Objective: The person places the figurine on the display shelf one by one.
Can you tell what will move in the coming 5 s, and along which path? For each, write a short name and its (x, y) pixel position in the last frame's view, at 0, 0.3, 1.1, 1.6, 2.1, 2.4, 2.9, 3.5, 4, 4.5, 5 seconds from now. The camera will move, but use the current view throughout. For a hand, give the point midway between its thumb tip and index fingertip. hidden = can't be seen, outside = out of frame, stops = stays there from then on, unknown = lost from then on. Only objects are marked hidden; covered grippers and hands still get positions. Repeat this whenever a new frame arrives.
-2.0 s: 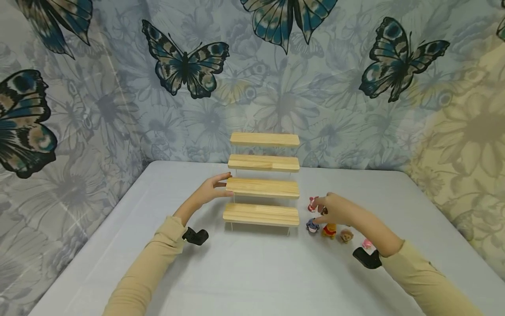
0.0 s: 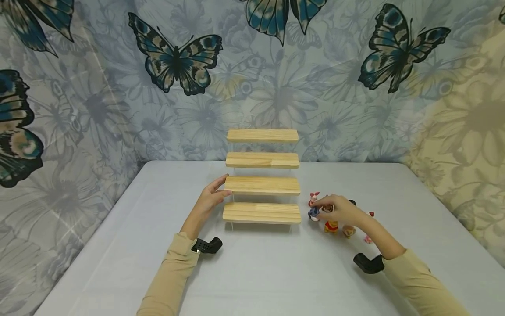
blue-purple figurine with pointed hat: (314, 213) (313, 210) (312, 193) (308, 175) (276, 144) (258, 136) (244, 130) (236, 128) stops
right hand: (321, 213) (321, 210) (319, 190) (315, 172) (283, 143) (267, 132) (252, 124) (243, 121) stops

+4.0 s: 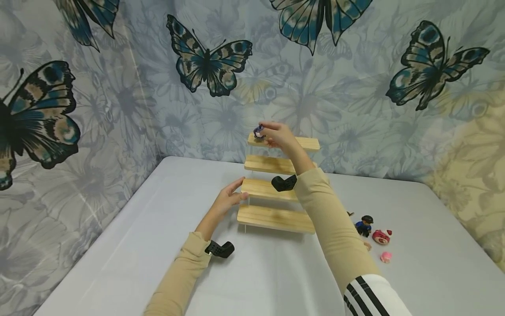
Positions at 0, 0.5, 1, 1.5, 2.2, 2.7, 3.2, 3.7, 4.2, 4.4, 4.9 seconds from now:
right hand: (266, 126) (267, 127) (266, 128) (265, 128) (267, 128) (271, 132) (274, 137) (277, 140) (290, 146) (294, 150) (297, 166)

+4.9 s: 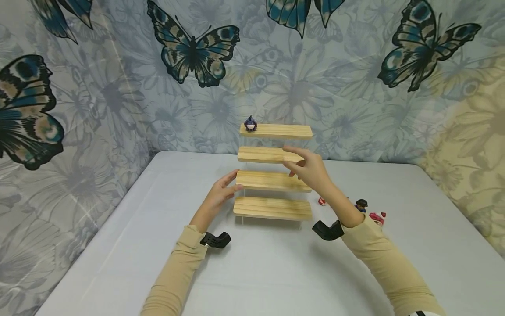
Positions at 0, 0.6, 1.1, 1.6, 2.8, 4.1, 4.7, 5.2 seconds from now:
Winnie the Pooh figurine: hidden (341, 225) (341, 225) (341, 225) (341, 225) (342, 224) (346, 215) (341, 193)
right hand: (290, 155) (309, 174) (323, 189) (335, 199) (349, 219) (350, 220) (354, 211) (349, 188)

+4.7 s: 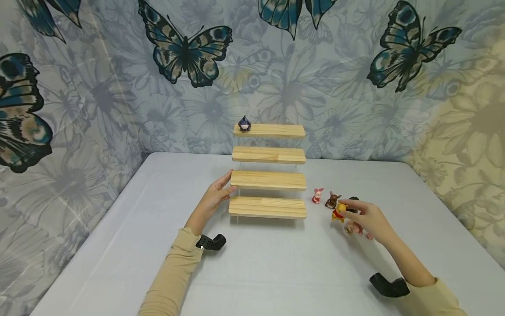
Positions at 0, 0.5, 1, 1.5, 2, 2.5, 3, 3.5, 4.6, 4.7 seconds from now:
Winnie the Pooh figurine: (339, 212) (334, 190) (319, 180) (308, 157) (300, 149) (294, 140) (286, 136) (275, 131) (263, 124) (262, 124)
right hand: (347, 208) (341, 186) (328, 172) (316, 149) (307, 141) (301, 133) (292, 127) (281, 122) (268, 115) (267, 115)

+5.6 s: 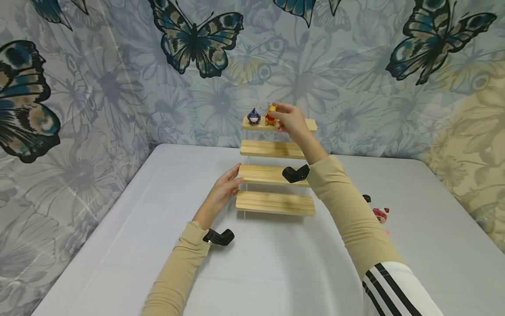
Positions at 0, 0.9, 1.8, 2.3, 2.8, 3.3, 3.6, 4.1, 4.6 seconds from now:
right hand: (278, 106) (310, 133) (362, 184) (361, 198) (367, 204) (368, 216) stops

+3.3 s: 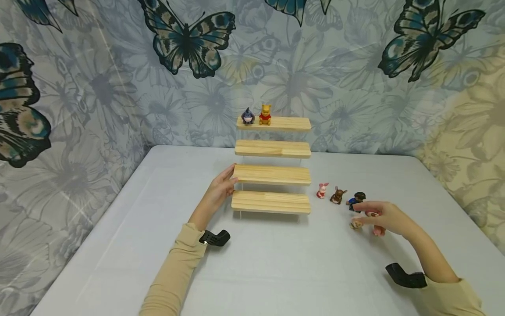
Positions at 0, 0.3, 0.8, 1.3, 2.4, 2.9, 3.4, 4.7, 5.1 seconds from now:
small tan figurine: (356, 224) (356, 224) (356, 222) (355, 217) (354, 195) (352, 187) (347, 178) (317, 142) (308, 137)
right hand: (363, 213) (362, 216) (363, 219) (363, 215) (365, 192) (364, 182) (359, 173) (329, 137) (322, 133)

